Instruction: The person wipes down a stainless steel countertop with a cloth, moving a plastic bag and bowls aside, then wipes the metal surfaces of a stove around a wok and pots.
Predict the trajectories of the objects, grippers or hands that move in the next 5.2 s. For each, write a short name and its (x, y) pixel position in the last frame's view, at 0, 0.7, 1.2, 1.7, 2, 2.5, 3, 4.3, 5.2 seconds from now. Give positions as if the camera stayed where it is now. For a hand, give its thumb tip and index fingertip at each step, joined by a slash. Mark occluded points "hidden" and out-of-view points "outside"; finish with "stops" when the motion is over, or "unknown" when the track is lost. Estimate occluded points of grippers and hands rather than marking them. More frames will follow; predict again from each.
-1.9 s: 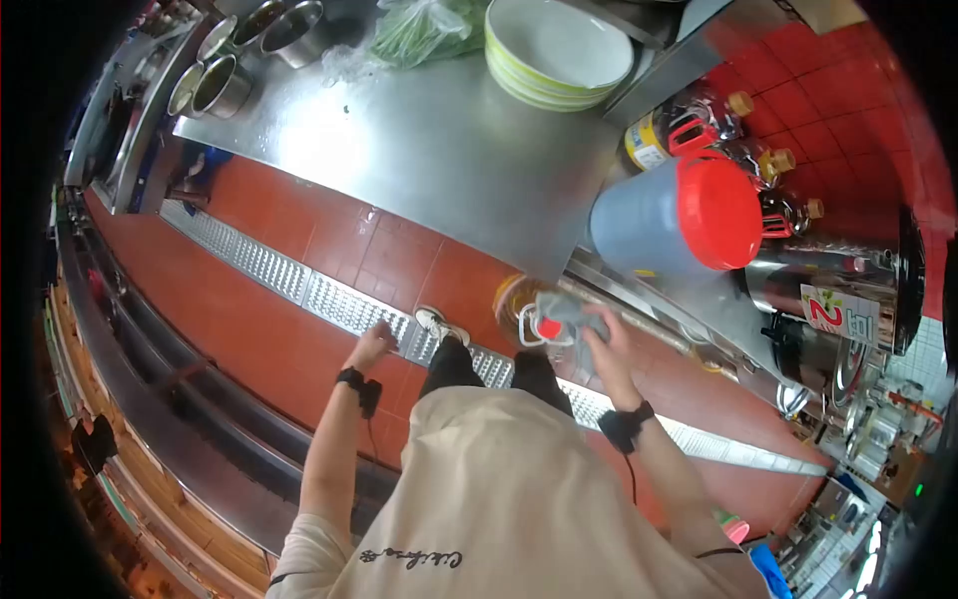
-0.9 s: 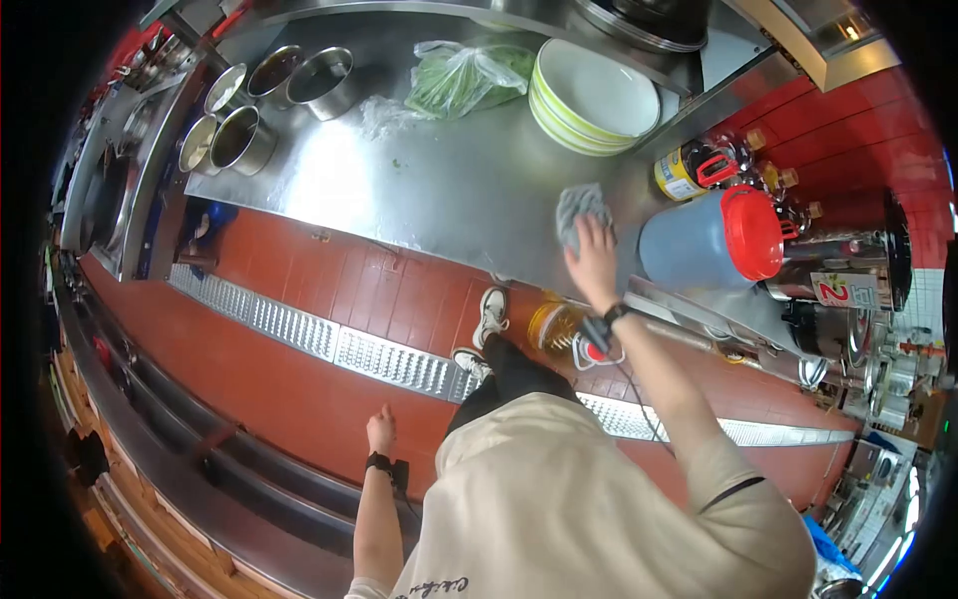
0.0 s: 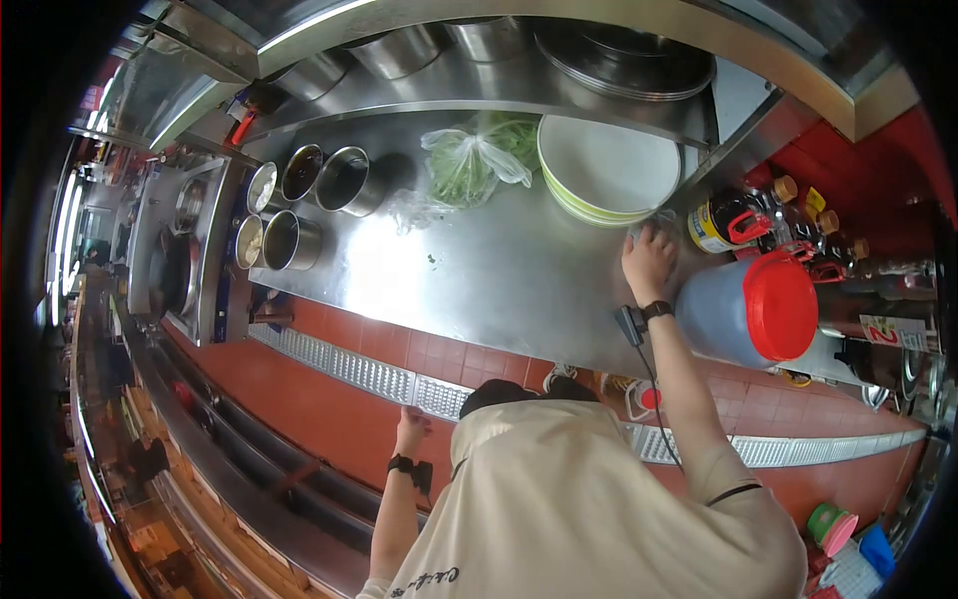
gray cleaning cloth: (653, 235) (637, 250) (614, 270) (615, 266) (613, 265) (613, 264) (613, 265) (598, 262) (396, 255)
plastic bag of green vegetables: (476, 162) (476, 162) (483, 157) (497, 143) (499, 138) (490, 133) stops
crumpled clear plastic bag: (416, 211) (416, 211) (416, 211) (416, 211) (416, 211) (427, 211) (400, 201) (527, 180) (527, 180)
left hand: (421, 413)/(418, 406) (388, 367)/(392, 359) (438, 192)/(432, 184) (452, 147)/(448, 136) (448, 122)/(448, 118) (410, 217)/(407, 194) (375, 210)/(373, 200) (400, 234)/(411, 225) (354, 409)/(363, 405)
right hand: (631, 237)/(650, 223) (619, 258)/(636, 244) (590, 293)/(612, 273) (589, 292)/(611, 268) (589, 290)/(612, 266) (590, 290)/(612, 265) (591, 290)/(611, 267) (581, 290)/(594, 260) (401, 288)/(386, 262)

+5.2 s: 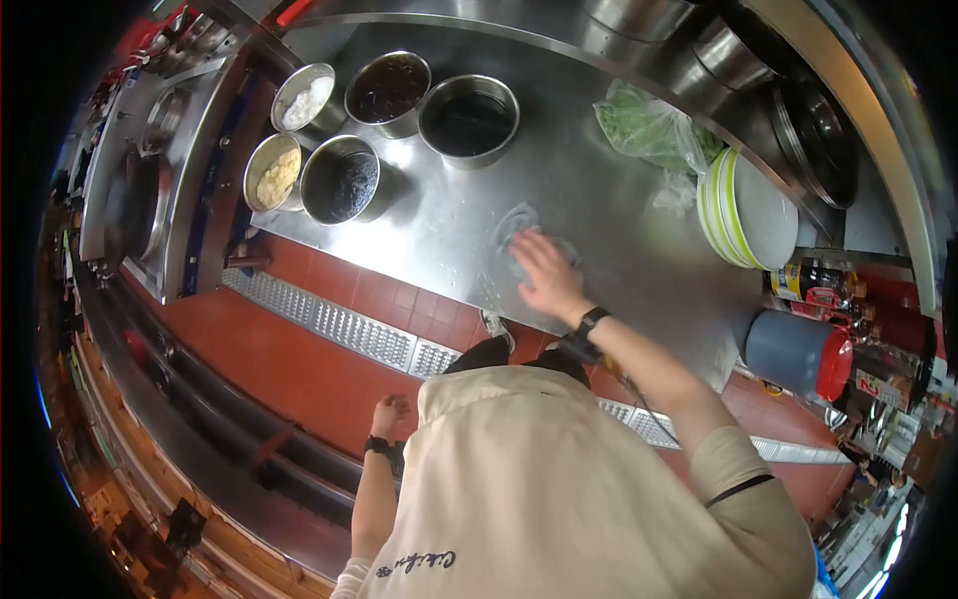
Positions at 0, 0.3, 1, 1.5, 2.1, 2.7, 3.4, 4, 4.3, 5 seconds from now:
gray cleaning cloth: (527, 238) (451, 278) (731, 342) (724, 347) (460, 252) (442, 282) (735, 404) (655, 302) (573, 304) (683, 303)
left hand: (395, 400)/(404, 394) (390, 366)/(400, 362) (470, 357)/(476, 353) (426, 373)/(433, 367) (335, 396)/(343, 395) (355, 384)/(363, 381) (466, 338)/(476, 334) (430, 397)/(434, 393) (426, 407)/(429, 403) (415, 369)/(420, 361)
right hand: (524, 279)/(513, 245) (431, 305)/(417, 294) (719, 359)/(729, 336) (705, 357)/(718, 342) (432, 278)/(435, 253) (430, 315)/(429, 309) (724, 408)/(731, 396) (625, 334)/(638, 304) (554, 343)/(550, 314) (653, 318)/(676, 297)

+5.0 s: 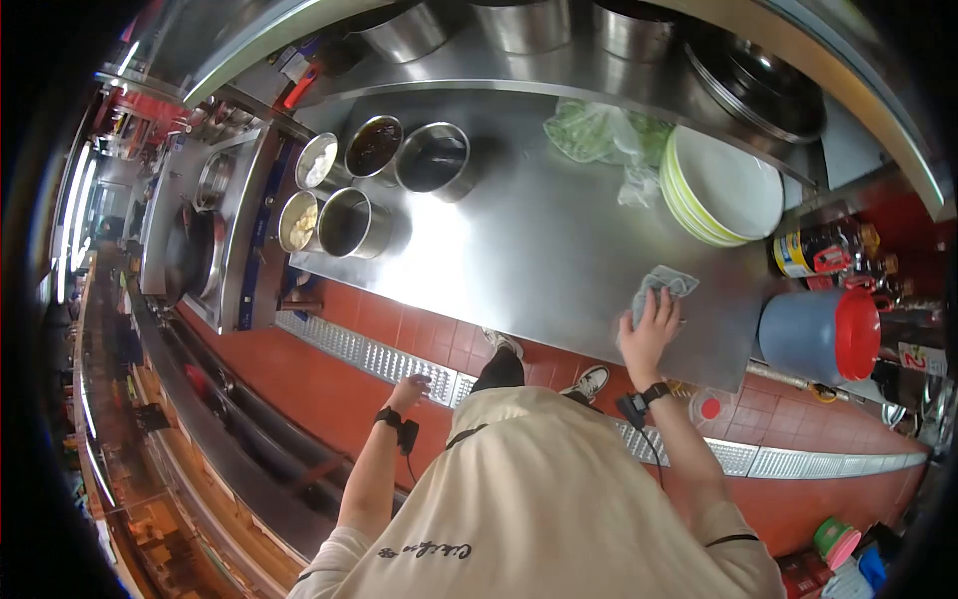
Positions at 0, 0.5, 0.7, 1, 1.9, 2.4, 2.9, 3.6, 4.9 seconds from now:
gray cleaning cloth: (660, 294) (523, 161) (520, 128) (510, 157) (465, 226) (436, 206) (414, 195) (519, 190) (420, 239)
left hand: (423, 382)/(430, 377) (379, 353)/(387, 350) (354, 366)/(363, 365) (357, 364)/(365, 364) (362, 368)/(372, 367) (368, 362)/(377, 359) (366, 365)/(376, 365) (370, 343)/(379, 342) (367, 334)/(378, 333)
right hand: (630, 314)/(651, 289) (515, 191)/(516, 156) (514, 146)/(518, 116) (496, 182)/(497, 156) (458, 250)/(458, 222) (428, 220)/(422, 196) (404, 227)/(395, 211) (502, 213)/(510, 183) (420, 266)/(407, 249)

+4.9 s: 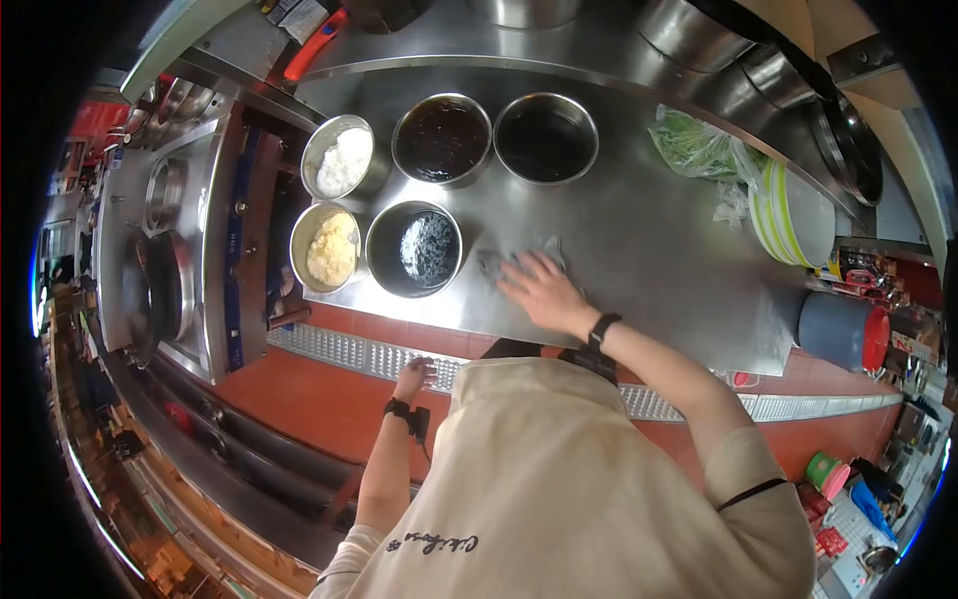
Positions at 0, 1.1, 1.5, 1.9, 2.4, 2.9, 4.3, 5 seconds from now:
gray cleaning cloth: (519, 264) (719, 278) (792, 332) (695, 330) (536, 331) (716, 365) (644, 215) (609, 130)
left hand: (421, 364)/(432, 359) (516, 366)/(521, 365) (529, 376)/(533, 373) (485, 402)/(489, 401) (452, 436)/(457, 430) (505, 394)/(509, 388) (487, 403)/(495, 396) (485, 446)/(493, 442)
right hand: (524, 296)/(503, 277) (714, 303)/(718, 283) (778, 347)/(791, 332) (684, 360)/(684, 341) (538, 361)/(529, 352) (714, 386)/(706, 380) (645, 247)/(629, 223) (615, 66)/(601, 47)

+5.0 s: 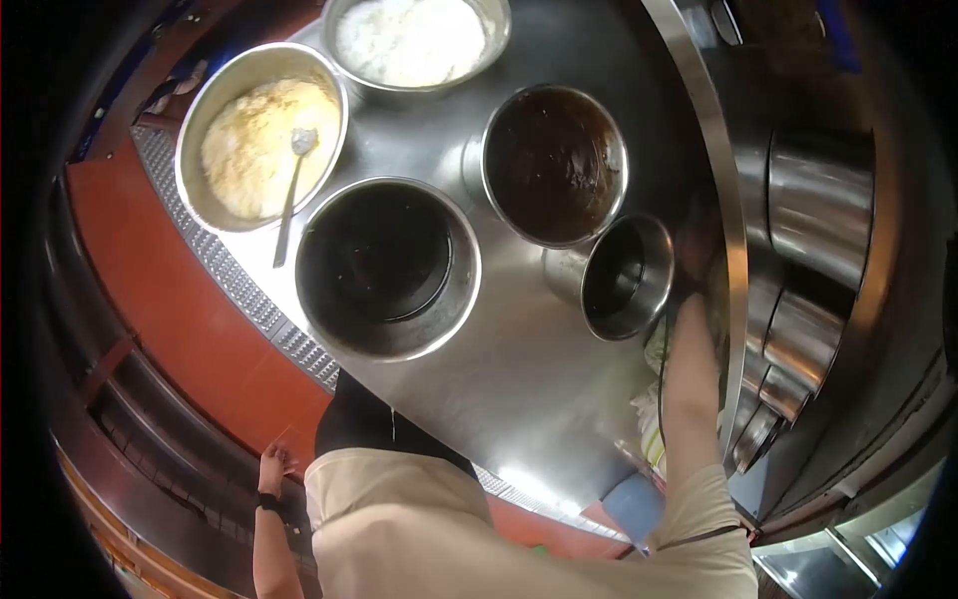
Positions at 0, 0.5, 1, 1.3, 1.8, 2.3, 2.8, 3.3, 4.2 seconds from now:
gray cleaning cloth: (651, 296) (676, 232) (528, 421) (547, 393) (694, 216) (644, 161) (681, 225) (491, 408) (565, 463)
left hand: (279, 444)/(287, 443) (276, 432)/(283, 430) (296, 447)/(305, 444) (291, 448)/(300, 445) (280, 422)/(287, 418) (277, 414)/(285, 410) (313, 459)/(320, 454) (344, 450)/(351, 442) (343, 432)/(350, 423)
right hand: (687, 225)/(697, 203) (639, 267)/(667, 245) (498, 453)/(519, 434) (525, 421)/(540, 402) (678, 222)/(699, 221) (655, 204)/(658, 168) (667, 259)/(687, 233) (477, 433)/(477, 413) (554, 485)/(560, 476)

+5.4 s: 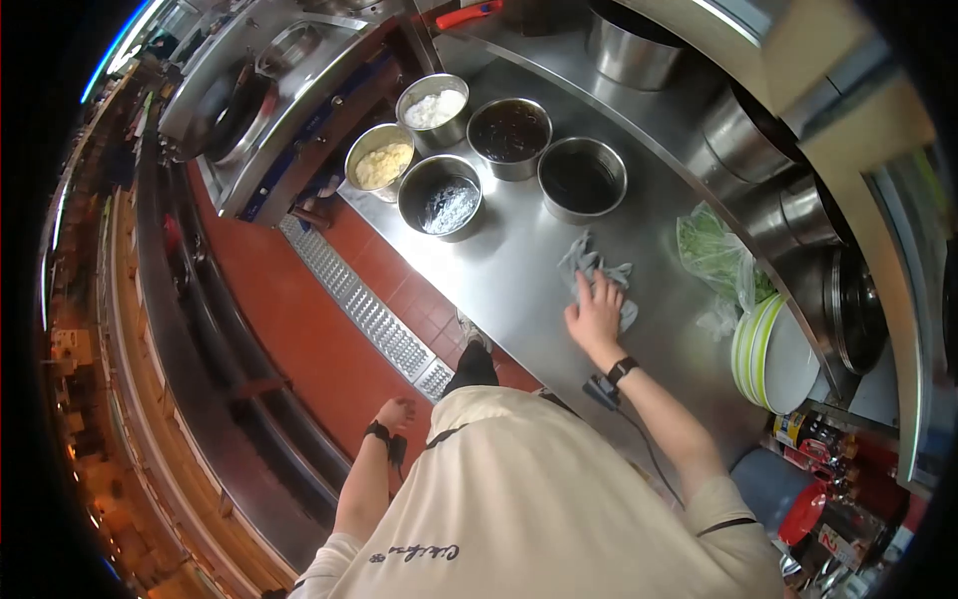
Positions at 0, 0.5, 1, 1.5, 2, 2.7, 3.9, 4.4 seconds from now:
gray cleaning cloth: (596, 276) (524, 222) (475, 273) (378, 220) (487, 314) (686, 464) (478, 311) (592, 412)
left hand: (408, 401)/(415, 399) (388, 298)/(398, 299) (375, 299)/(385, 303) (357, 305)/(367, 307) (381, 333)/(392, 334) (409, 364)/(416, 364) (360, 363)/(370, 363) (405, 375)/(415, 375)
right hand: (577, 304)/(583, 271) (513, 252)/(511, 212) (467, 305)/(451, 284) (370, 245)/(364, 231) (466, 344)/(458, 330) (677, 461)/(699, 458) (465, 340)/(459, 329) (589, 447)/(580, 434)

